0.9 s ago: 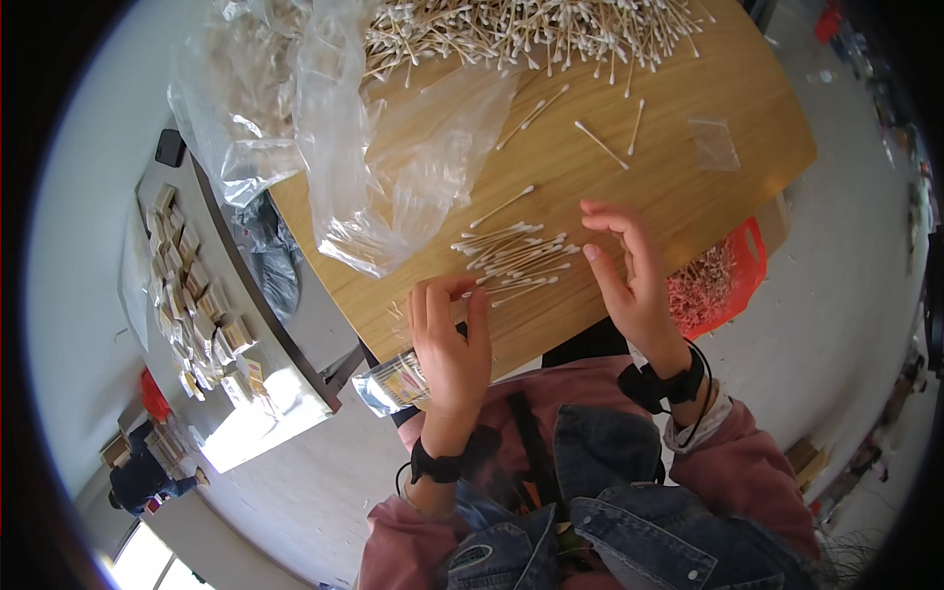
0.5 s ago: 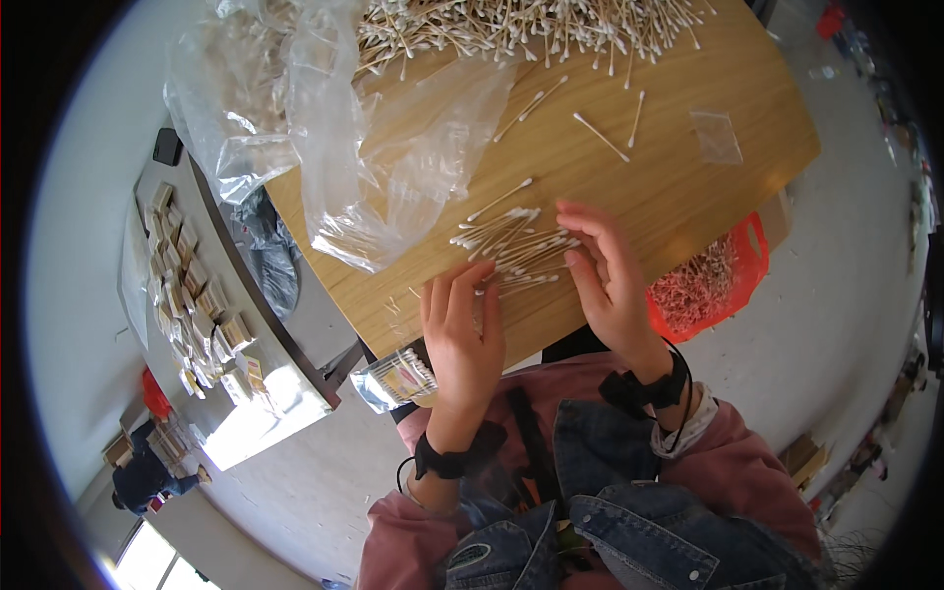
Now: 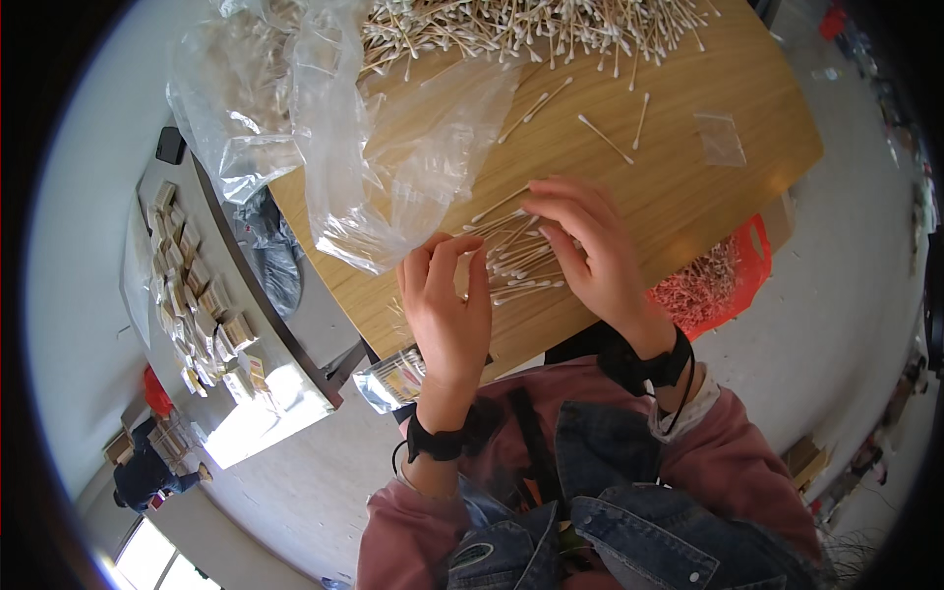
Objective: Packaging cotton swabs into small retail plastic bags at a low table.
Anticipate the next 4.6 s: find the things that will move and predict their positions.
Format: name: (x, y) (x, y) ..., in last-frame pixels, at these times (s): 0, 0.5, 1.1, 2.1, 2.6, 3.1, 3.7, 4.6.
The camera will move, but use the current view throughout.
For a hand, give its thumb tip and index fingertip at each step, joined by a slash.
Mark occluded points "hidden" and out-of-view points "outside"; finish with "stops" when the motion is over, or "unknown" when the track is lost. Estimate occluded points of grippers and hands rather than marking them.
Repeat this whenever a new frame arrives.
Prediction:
small batch of cotton swabs: (516, 255) (527, 260) (527, 261) (527, 256) (527, 256) (544, 237) (541, 235) hidden
single wooden cotton swab: (500, 204) (514, 167) (522, 151) stops
few wooden cotton swabs: (503, 224) (510, 192) (499, 206) (582, 179) hidden hidden hidden hidden
left hand: (478, 255)/(473, 240) (496, 253)/(490, 248) (489, 254)/(484, 253) (479, 239)/(476, 238) (528, 268)/(493, 220) (590, 262)/(512, 192) (569, 281)/(501, 205) unknown
right hand: (554, 223)/(539, 198) (550, 190)/(543, 182) (544, 199)/(541, 193) (605, 177)/(609, 176) (561, 217)/(551, 193) (607, 250)/(602, 225) (602, 237)/(595, 206) (605, 228)/(599, 203)

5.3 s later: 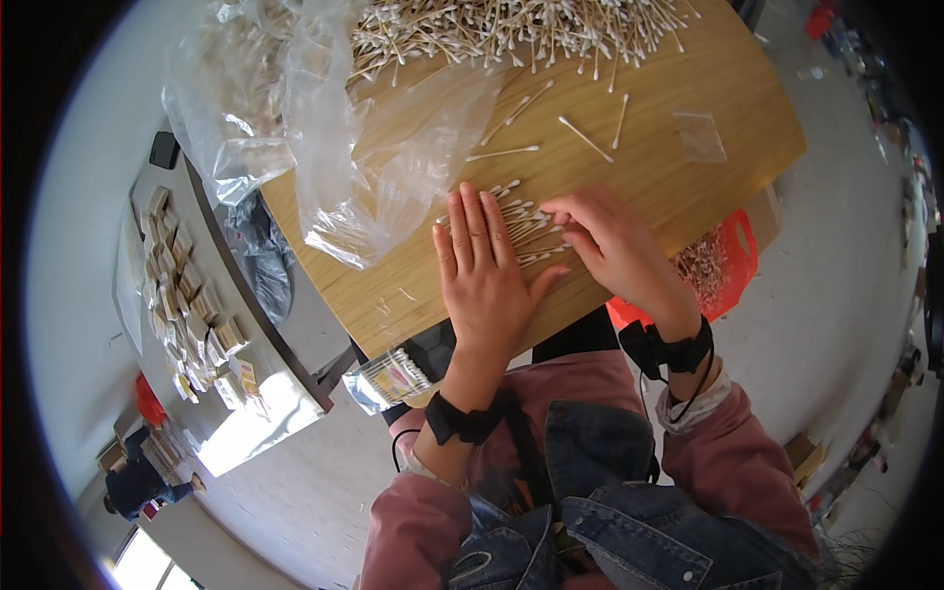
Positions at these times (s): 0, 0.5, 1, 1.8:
right hand: (568, 227)/(552, 203) (739, 264)/(740, 248) (547, 217)/(549, 201) (542, 210)/(543, 207)

